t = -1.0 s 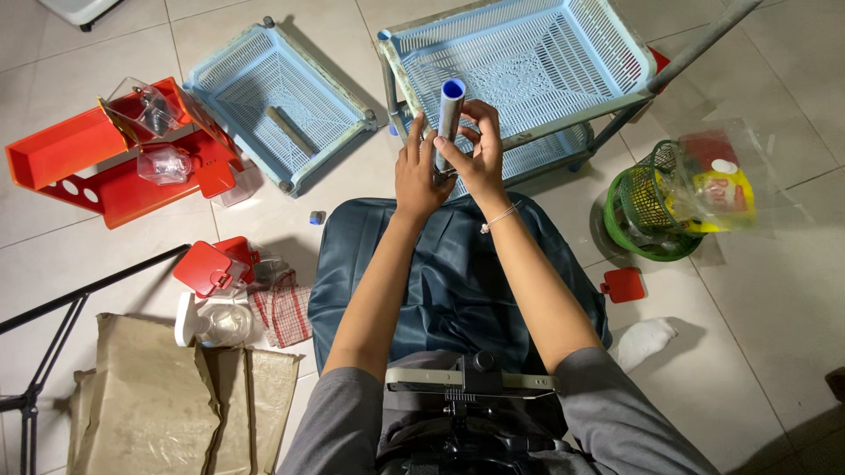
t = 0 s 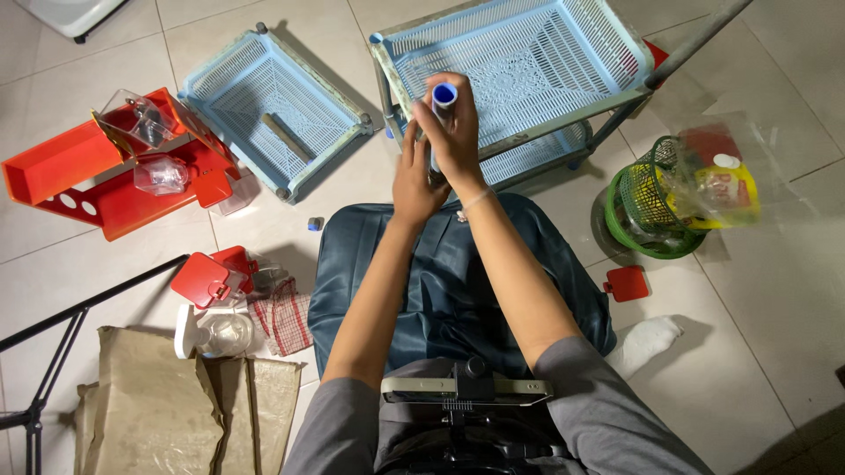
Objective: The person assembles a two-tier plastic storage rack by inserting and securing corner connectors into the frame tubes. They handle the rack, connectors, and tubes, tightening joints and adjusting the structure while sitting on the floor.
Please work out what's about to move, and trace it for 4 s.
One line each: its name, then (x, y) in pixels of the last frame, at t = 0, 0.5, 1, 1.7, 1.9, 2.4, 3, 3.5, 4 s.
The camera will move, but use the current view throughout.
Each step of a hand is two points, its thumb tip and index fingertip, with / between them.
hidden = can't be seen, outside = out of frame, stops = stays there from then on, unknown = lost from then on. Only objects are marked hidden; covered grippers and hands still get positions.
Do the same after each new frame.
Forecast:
light blue plastic basket rack: (511, 83) (500, 84) (514, 83) (513, 91) (513, 93) (491, 84) (489, 86) (492, 84) (451, 84)
grey tube with blue ends: (441, 128) (431, 132) (434, 127) (418, 124) (416, 124) (441, 150) (444, 142) (443, 145) (454, 150)
left hand: (446, 177)/(427, 131) (469, 133)/(449, 141) (461, 109)/(455, 128) (431, 96)/(431, 115) (437, 103)/(430, 124) (434, 114)/(461, 153) (411, 122)/(452, 153) (411, 108)/(457, 146) (447, 117)/(464, 162)
right hand: (426, 101)/(434, 100) (448, 178)/(453, 166) (434, 185)/(452, 162) (430, 180)/(440, 160) (424, 181)/(437, 160) (439, 201)/(449, 170) (452, 191)/(460, 170) (438, 199)/(455, 169) (451, 206)/(458, 170)

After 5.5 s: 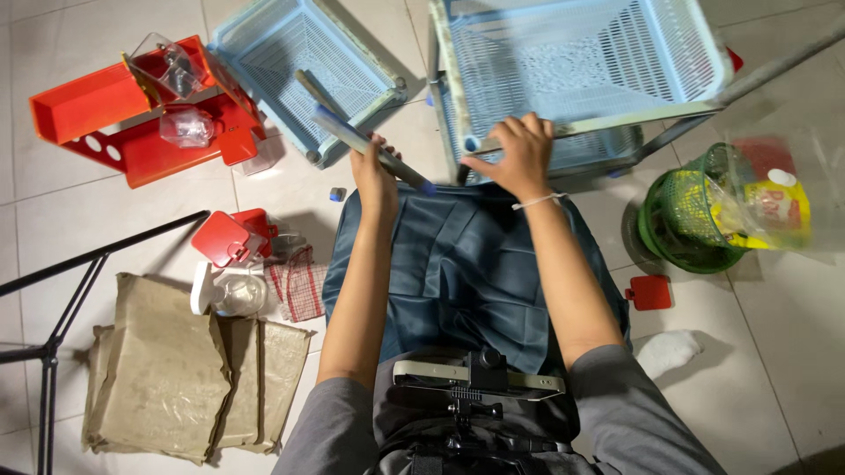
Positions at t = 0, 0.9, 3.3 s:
light blue plastic basket rack: (570, 73) (600, 87) (503, 149)
grey tube with blue ends: (374, 150) (298, 100) hidden
left hand: (376, 138)/(372, 134) (325, 114)/(309, 114) (492, 140)/(483, 120)
right hand: (459, 161)/(494, 143) (508, 184)/(541, 174) (520, 133)/(522, 134)

